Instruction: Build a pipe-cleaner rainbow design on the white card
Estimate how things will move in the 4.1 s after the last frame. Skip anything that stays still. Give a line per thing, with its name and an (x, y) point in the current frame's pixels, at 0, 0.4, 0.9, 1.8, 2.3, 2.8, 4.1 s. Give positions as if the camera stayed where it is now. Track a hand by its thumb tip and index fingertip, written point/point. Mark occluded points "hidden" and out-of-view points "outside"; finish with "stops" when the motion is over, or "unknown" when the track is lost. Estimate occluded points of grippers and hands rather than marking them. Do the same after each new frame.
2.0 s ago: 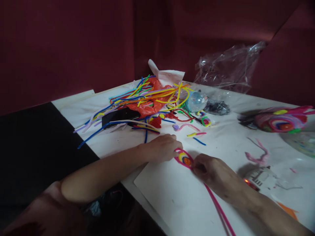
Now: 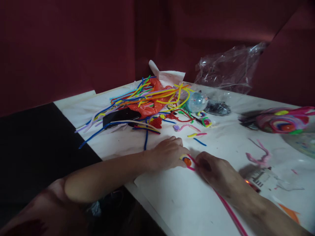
left hand: (187, 166)/(189, 158) (188, 166)/(188, 157) (188, 166)/(184, 161) (186, 164)/(185, 161) (182, 161)/(180, 157) (179, 157)/(176, 159) (180, 156)/(179, 157)
right hand: (198, 165)/(198, 167) (198, 164)/(195, 168) (197, 167)/(194, 169) (192, 166)/(197, 174) stops

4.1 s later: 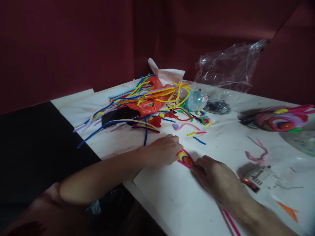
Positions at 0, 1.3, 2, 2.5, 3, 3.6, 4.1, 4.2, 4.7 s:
left hand: (179, 155)/(178, 156) (182, 163)/(179, 156) (182, 161)/(175, 157) (182, 162)/(174, 156) (178, 153)/(180, 150) (178, 191)/(180, 153) (171, 189)/(177, 158) (176, 190)/(182, 159) (179, 199)/(185, 161)

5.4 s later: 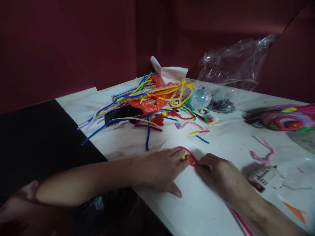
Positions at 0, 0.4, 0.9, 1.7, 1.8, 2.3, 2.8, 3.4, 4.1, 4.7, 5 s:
long pink pipe cleaner loop: (195, 162) (195, 162) (196, 162) (195, 163) (196, 163) (197, 163) (198, 164) (197, 163) (197, 162) (226, 207) (239, 218)
left hand: (183, 199)/(190, 162) (185, 168)/(189, 156) (182, 156)/(182, 155) (194, 165)/(193, 163) (195, 165)/(193, 164) (195, 164)/(194, 165) (195, 164)/(194, 165) (195, 163)/(195, 165) (195, 163)/(196, 161) (194, 164)/(190, 165) (196, 165)/(194, 166)
right hand: (199, 165)/(195, 168) (199, 165)/(197, 170) (198, 165)/(197, 169) (197, 165)/(195, 169) (197, 165)/(194, 169) (200, 166)/(196, 171) (202, 168)/(202, 172) (200, 167)/(202, 171) (198, 165)/(203, 172) (200, 166)/(203, 173) (201, 167)/(200, 170)

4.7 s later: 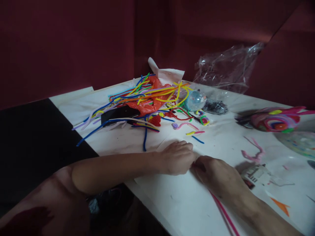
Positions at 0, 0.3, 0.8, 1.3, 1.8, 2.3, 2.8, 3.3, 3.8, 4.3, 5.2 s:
long pink pipe cleaner loop: (220, 205) (231, 215) (195, 165) (198, 173) (194, 165) (193, 164) (192, 162) (191, 162) (191, 161) stops
left hand: (190, 163)/(186, 165) (192, 165)/(190, 165) (192, 165)/(191, 162) (193, 168)/(189, 163) (193, 169)/(189, 162) (194, 169)/(190, 163) (184, 162)/(188, 155) (181, 156)/(181, 154) (187, 174)/(184, 168) (186, 175)/(184, 169) (180, 160)/(178, 149)
right hand: (196, 166)/(198, 172) (197, 166)/(196, 170) (197, 167)/(197, 171) (198, 167)/(196, 171) (197, 168)/(196, 171) (198, 170)/(190, 171) (203, 178)/(193, 171) (206, 177)/(196, 172) (202, 176)/(196, 174) (197, 172)/(193, 174) (201, 174)/(191, 167)

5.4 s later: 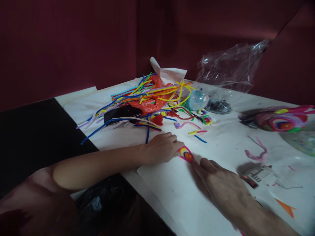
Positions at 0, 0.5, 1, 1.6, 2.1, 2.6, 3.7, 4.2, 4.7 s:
left hand: (183, 155)/(182, 148) (179, 150)/(179, 149) (179, 153)/(181, 151) (188, 165)/(189, 163) (189, 176)/(188, 165) (190, 177)/(189, 166) (183, 155)/(180, 151) (189, 176)/(190, 151) (188, 172)/(186, 147)
right hand: (203, 172)/(194, 166) (206, 174)/(193, 166) (204, 174)/(193, 166) (204, 174)/(194, 168) (198, 167)/(194, 170) (196, 166)/(193, 170) (200, 171)/(192, 168) stops

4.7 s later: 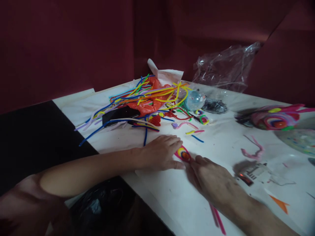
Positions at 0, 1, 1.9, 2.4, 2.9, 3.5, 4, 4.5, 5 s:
long pink pipe cleaner loop: (190, 159) (193, 163) (196, 168) (196, 168) (199, 162) (204, 153) (286, 155) outside (303, 192)
left hand: (185, 172)/(184, 147) (186, 199)/(189, 163) (192, 199)/(191, 167) (191, 199)/(190, 166) (192, 181)/(189, 155) (196, 152)/(193, 152) (288, 160)/(276, 164) outside/(302, 197) outside/(303, 207)
right hand: (197, 171)/(190, 168) (199, 171)/(196, 175) (196, 170)/(194, 175) (195, 160)/(195, 165) unknown

